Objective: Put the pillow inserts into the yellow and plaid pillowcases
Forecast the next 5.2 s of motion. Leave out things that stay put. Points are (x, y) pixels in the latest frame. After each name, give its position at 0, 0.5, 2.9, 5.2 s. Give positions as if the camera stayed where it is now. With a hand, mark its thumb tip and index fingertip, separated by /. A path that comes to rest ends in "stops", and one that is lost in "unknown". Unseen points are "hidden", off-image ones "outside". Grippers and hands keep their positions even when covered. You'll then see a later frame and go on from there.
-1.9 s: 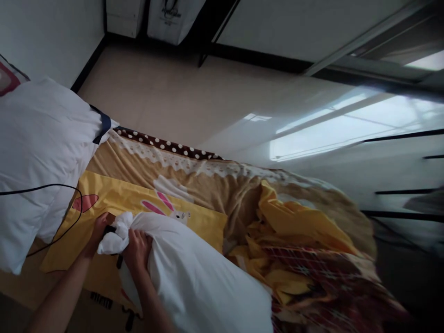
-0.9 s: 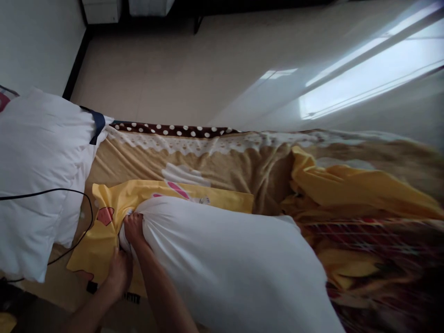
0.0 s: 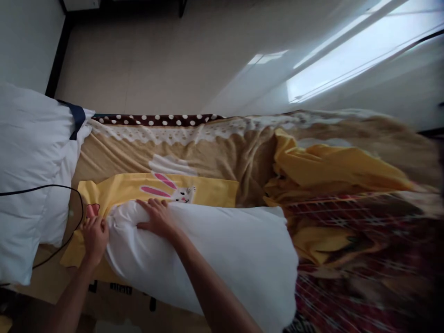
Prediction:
white pillow insert: (205, 257) (208, 268) (214, 261) (209, 258)
yellow rabbit-print pillowcase: (121, 196) (124, 196) (102, 212) (115, 205)
left hand: (103, 224)/(105, 223) (108, 204)/(109, 203) (116, 242)/(116, 237) (112, 260)/(106, 255)
right hand: (139, 225)/(138, 200) (134, 233)/(131, 214) (143, 251)/(122, 240) (133, 271)/(126, 274)

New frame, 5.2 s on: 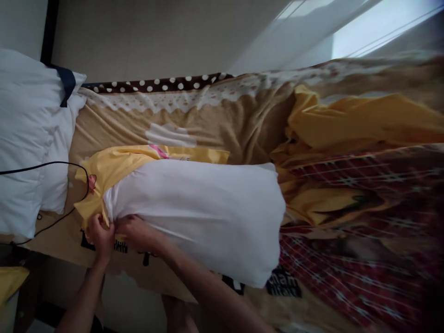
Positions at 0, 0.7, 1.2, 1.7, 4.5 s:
white pillow insert: (198, 215) (211, 217) (202, 219) (207, 210) (210, 211)
yellow rabbit-print pillowcase: (111, 174) (114, 172) (131, 160) (125, 177) (114, 185)
left hand: (109, 221)/(103, 216) (109, 195)/(112, 189) (129, 167)/(132, 162) (152, 179)/(158, 180) (110, 221)/(110, 220)
right hand: (125, 228)/(119, 230) (110, 205)/(101, 197) (162, 188)/(165, 175) (148, 177)/(144, 174) (161, 216)/(151, 212)

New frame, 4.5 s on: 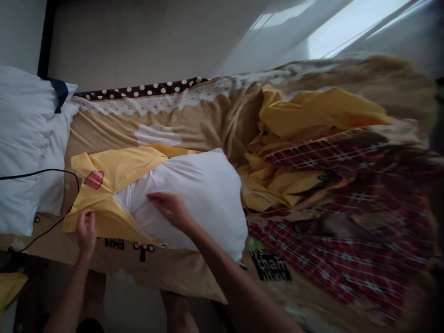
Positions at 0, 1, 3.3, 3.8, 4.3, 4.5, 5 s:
white pillow insert: (191, 199) (167, 223) (180, 220) (169, 228) (173, 220) (168, 220) (147, 196)
yellow rabbit-print pillowcase: (108, 183) (102, 202) (108, 202) (104, 204) (103, 203) (97, 201) (93, 220)
left hand: (104, 216)/(105, 216) (74, 226)/(71, 224) (94, 204)/(92, 193) (83, 194)/(80, 192) (119, 268)/(128, 257) (130, 260)/(131, 257) (158, 265)/(161, 265)
right hand: (150, 207)/(141, 204) (188, 203)/(194, 211) (124, 224)/(118, 216) (160, 185)/(164, 188) unknown

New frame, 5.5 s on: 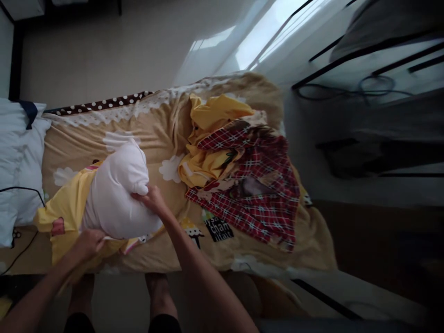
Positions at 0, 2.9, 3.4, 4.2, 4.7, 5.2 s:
white pillow insert: (121, 194) (136, 270) (107, 291) (105, 242) (101, 245) (93, 260)
yellow rabbit-print pillowcase: (71, 215) (128, 210) (118, 211) (91, 196) (95, 197) (103, 206)
left hand: (103, 238)/(102, 245) (104, 235)/(108, 234) (101, 226)/(104, 226) (77, 223)/(78, 227) (83, 224)/(80, 222) (76, 225)/(80, 224)
right hand: (134, 194)/(138, 193) (122, 275)/(117, 257) (123, 295)/(109, 268) (101, 212)/(103, 214) (93, 219)/(94, 213) (104, 250)/(108, 233)

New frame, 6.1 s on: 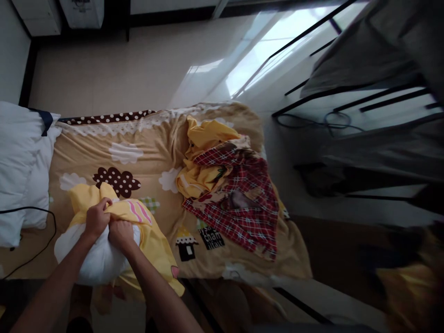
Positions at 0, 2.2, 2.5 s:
white pillow insert: hidden (114, 273) (87, 299)
yellow rabbit-print pillowcase: (121, 213) (105, 236) (79, 239)

